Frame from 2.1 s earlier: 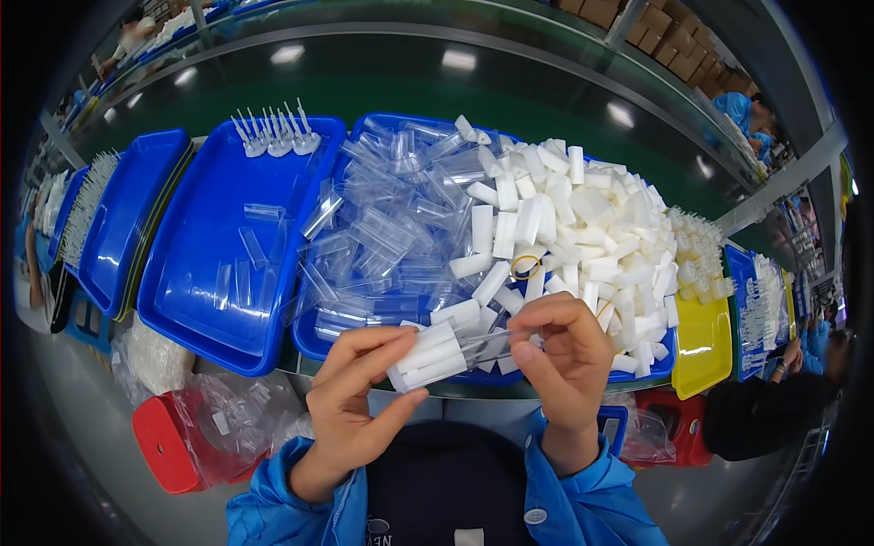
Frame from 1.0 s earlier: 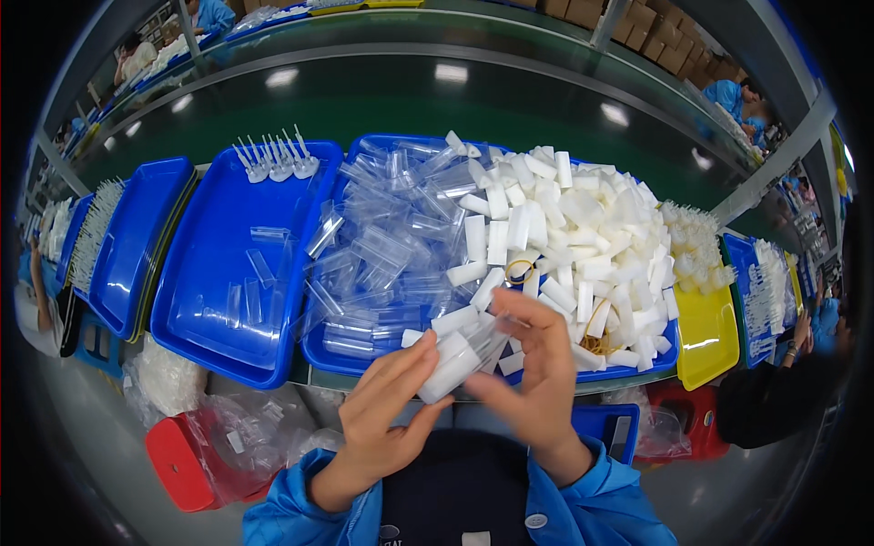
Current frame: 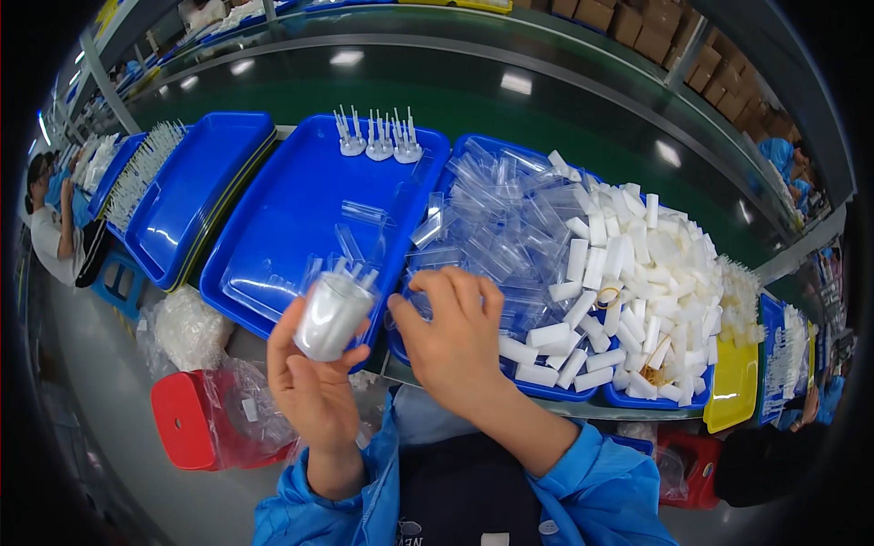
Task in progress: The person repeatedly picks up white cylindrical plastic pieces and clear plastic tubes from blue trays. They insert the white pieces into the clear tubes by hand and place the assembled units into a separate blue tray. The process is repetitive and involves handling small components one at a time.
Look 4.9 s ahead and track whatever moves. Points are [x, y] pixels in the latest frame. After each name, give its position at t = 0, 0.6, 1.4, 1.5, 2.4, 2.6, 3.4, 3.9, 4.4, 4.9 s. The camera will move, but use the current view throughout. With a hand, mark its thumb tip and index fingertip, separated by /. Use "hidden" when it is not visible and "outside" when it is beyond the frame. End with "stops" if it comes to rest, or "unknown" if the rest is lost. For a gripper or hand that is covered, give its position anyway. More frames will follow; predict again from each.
pronged holder filled with white pieces and clear sleeves: [332, 314] [491, 362] [526, 373] [525, 373] [538, 367] [564, 366] [527, 346] [552, 356] [566, 355] [584, 364]
clear plastic tube: hidden [589, 328] [587, 366] [586, 367] [579, 355] [597, 343] hidden hidden hidden hidden
left hand: [309, 350]/[292, 298] [482, 397]/[476, 342] [513, 402]/[519, 353] [513, 403]/[520, 353] [526, 395]/[534, 349] [544, 391]/[543, 340] [521, 376]/[503, 320] [539, 390]/[536, 334] [554, 384]/[550, 330] [564, 392]/[568, 337]
right hand: [409, 327]/[399, 293] [587, 349]/[606, 322] [605, 369]/[609, 347] [604, 371]/[607, 348] [581, 371]/[610, 324] [545, 385]/[622, 321] [613, 359]/[636, 327] [659, 348]/[664, 335] [702, 304]/[703, 302] [678, 359]/[673, 323]

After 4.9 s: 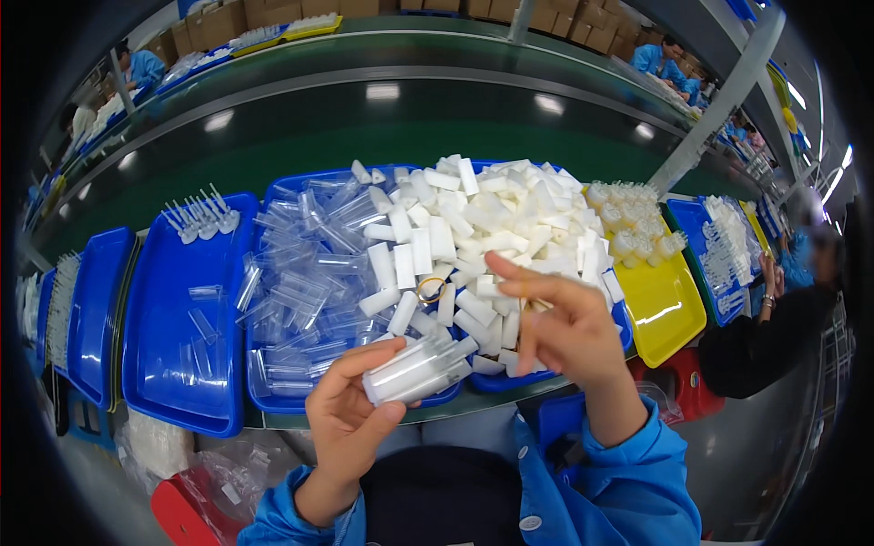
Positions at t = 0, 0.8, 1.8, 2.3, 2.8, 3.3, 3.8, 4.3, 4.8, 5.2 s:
pronged holder filled with white pieces and clear sleeves: [414, 371] [394, 420] [495, 399] [698, 208] hidden hidden hidden hidden hidden hidden
yellow rubber band: [527, 311] [434, 404] [471, 392] hidden hidden hidden hidden hidden hidden hidden
white pronged plastic holder: [186, 229] [186, 229] [186, 229] [186, 229] [186, 229] [178, 237] [143, 232] [277, 377] [407, 388] [413, 396]
white cylindrical plastic piece: hidden hidden hidden hidden hidden hidden hidden [488, 201] [486, 366] [485, 359]
left hand: [400, 405]/[386, 350] [381, 455]/[363, 396] [456, 410]/[468, 348] [512, 457]/[515, 382] [431, 452]/[448, 396] [185, 250]/[172, 228] [151, 250]/[147, 231] [296, 411]/[255, 347] [396, 418]/[377, 367] [406, 423]/[383, 373]
right hand: [528, 331]/[503, 294] [472, 429]/[439, 364] [445, 414]/[459, 375] [688, 208]/[701, 199] [656, 222]/[654, 207] [605, 168]/[603, 153] [479, 171]/[467, 149] [499, 205]/[490, 183] [505, 363]/[510, 345] [491, 370]/[494, 347]

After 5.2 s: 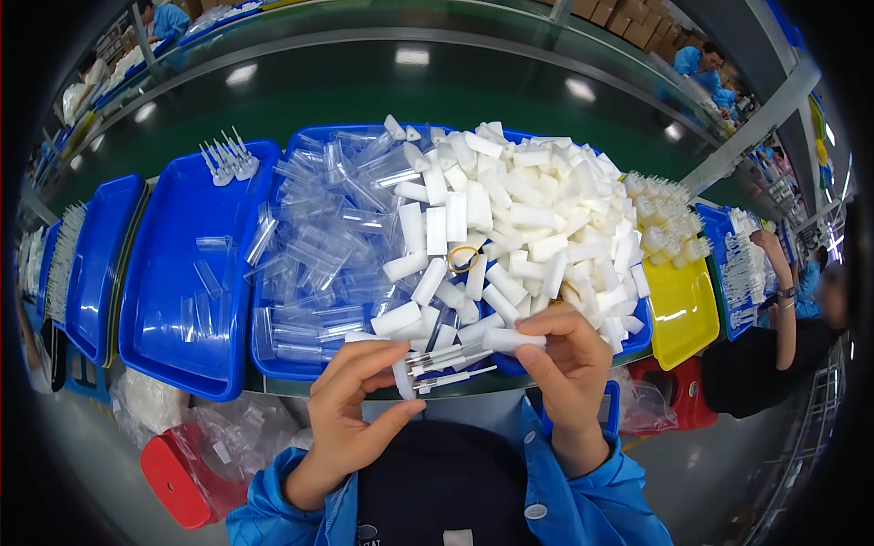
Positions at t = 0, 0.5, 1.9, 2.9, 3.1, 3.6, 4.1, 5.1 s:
white pronged plastic holder: [432, 373] [433, 376] [442, 379] [427, 368] [427, 368] [425, 371] [442, 389] [428, 375]
white cylindrical plastic piece: [513, 341] [496, 365] [465, 380] [446, 379] [444, 379] [445, 382] [458, 402] [448, 390]
white cylindrical plastic piece: hidden hidden hidden [546, 278] [555, 276] [521, 346] [459, 379] [443, 378]
left hand: [421, 401]/[403, 345] [424, 404]/[411, 349] [440, 409]/[427, 355] [423, 401]/[403, 347] [424, 401]/[403, 345] [422, 403]/[403, 349] [438, 414]/[429, 359] [419, 409]/[407, 356]
right hand: [517, 354]/[525, 329] [515, 363]/[515, 357] [478, 389]/[472, 369] [542, 286]/[559, 272] [547, 288]/[563, 279] [519, 365]/[523, 345] [476, 395]/[475, 385] [547, 282]/[557, 270]

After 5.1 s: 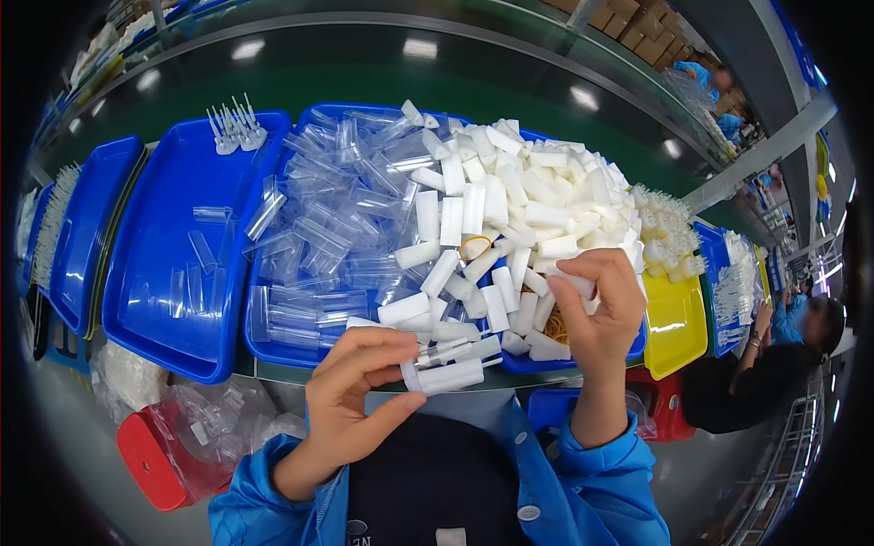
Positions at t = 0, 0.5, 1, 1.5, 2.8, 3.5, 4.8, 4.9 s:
white pronged plastic holder: [440, 367] [432, 361] [437, 366] [445, 371] [426, 371] [418, 365] [439, 367] [441, 367]
white cylindrical plastic piece: [571, 283] [519, 334] [505, 345] [489, 361] hidden hidden hidden hidden
white cylindrical plastic piece: hidden hidden hidden hidden [541, 341] [549, 333] [501, 361] [498, 359]
left hand: [422, 401]/[415, 346] [422, 396]/[406, 339] [422, 397]/[408, 345] [427, 399]/[422, 346] [408, 399]/[400, 350] [406, 394]/[385, 334] [426, 396]/[418, 344] [428, 397]/[419, 345]
right hand: [557, 282]/[569, 271] [521, 341]/[523, 319] [519, 357]/[516, 337] [508, 375]/[494, 347] [526, 319]/[539, 289] [549, 346]/[561, 324] [513, 376]/[509, 352] [511, 374]/[507, 350]

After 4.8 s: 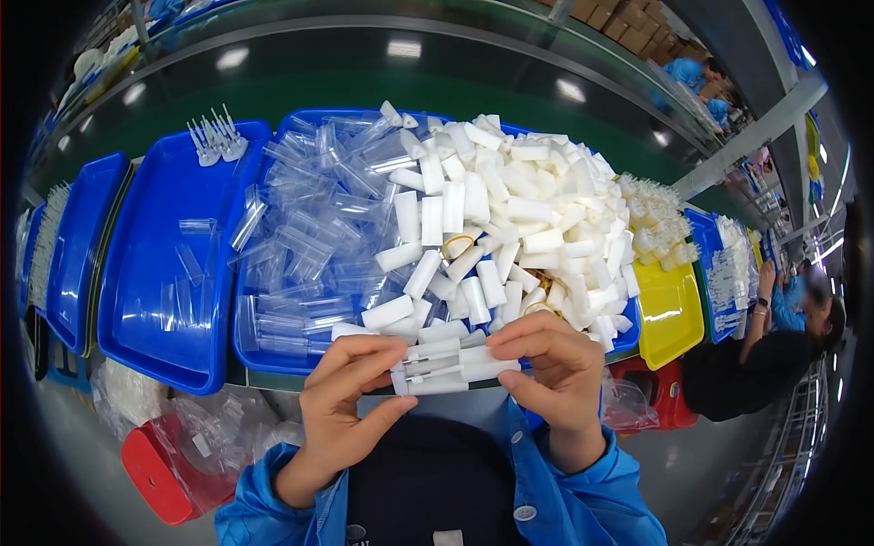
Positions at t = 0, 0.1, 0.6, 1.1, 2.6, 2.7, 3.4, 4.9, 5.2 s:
white pronged plastic holder: [426, 370] [428, 370] [434, 376] [413, 365] [439, 374] [438, 373] [360, 368] [382, 359] [412, 363]
white cylindrical plastic piece: [489, 362] [485, 360] [447, 376] hidden hidden hidden hidden hidden hidden
white cylindrical plastic piece: hidden hidden hidden [573, 256] [458, 369] [454, 370] hidden hidden hidden
left hand: [415, 399]/[404, 348] [417, 400]/[405, 348] [426, 402]/[415, 348] [398, 396]/[383, 346] [424, 405]/[410, 354] [426, 405]/[411, 354] [353, 408]/[316, 350] [379, 399]/[355, 347] [409, 399]/[398, 352]
right hand: [502, 376]/[496, 352] [500, 374]/[494, 350] [482, 385]/[469, 377] [571, 270]/[574, 243] [487, 379]/[483, 369] [482, 381]/[479, 370] [439, 371]/[432, 343] [483, 356]/[474, 306] [514, 355]/[528, 329]

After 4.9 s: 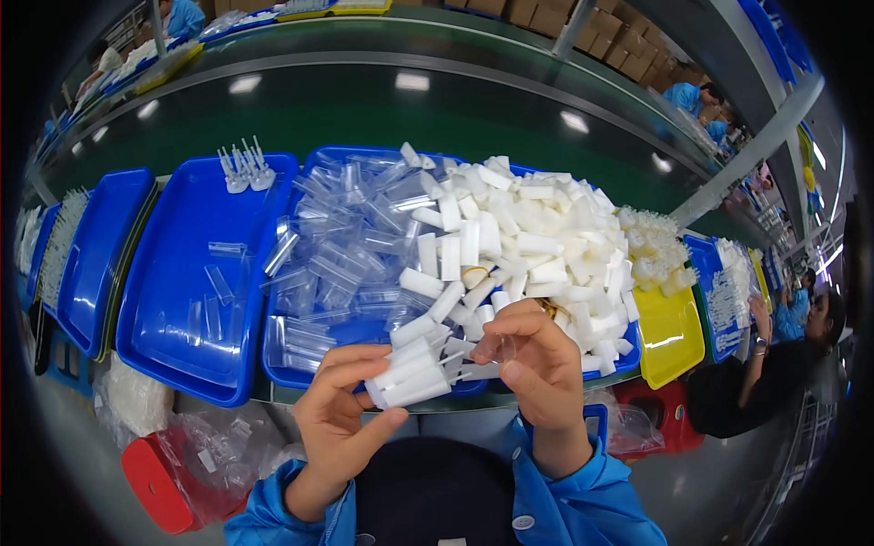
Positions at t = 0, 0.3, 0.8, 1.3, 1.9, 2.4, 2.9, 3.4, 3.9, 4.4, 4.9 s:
white pronged plastic holder: [407, 375] [434, 380] [439, 380] [438, 379] [439, 383] [432, 383] [429, 372] [420, 371] [341, 354] [298, 350] [335, 354]
clear plastic tube: [507, 349] [518, 358] [509, 372] [504, 373] [495, 372] [487, 366] [479, 348] [428, 371] hidden hidden hidden
left hand: [402, 412]/[383, 365] [429, 413]/[421, 369] [432, 410]/[427, 369] [434, 409]/[426, 369] [433, 411]/[428, 373] [432, 414]/[429, 381] [435, 402]/[413, 359] [437, 402]/[396, 364] [342, 385]/[298, 338] [287, 380]/[262, 339] [340, 386]/[308, 336]
right hand: [497, 372]/[489, 328] [524, 373]/[536, 349] [522, 375]/[521, 353] [516, 380]/[519, 356] [507, 377]/[512, 354] [500, 370]/[496, 348] [471, 370]/[505, 311] [405, 397]/[452, 336] [412, 383]/[435, 324] [397, 324]/[392, 306] [404, 320]/[401, 313]

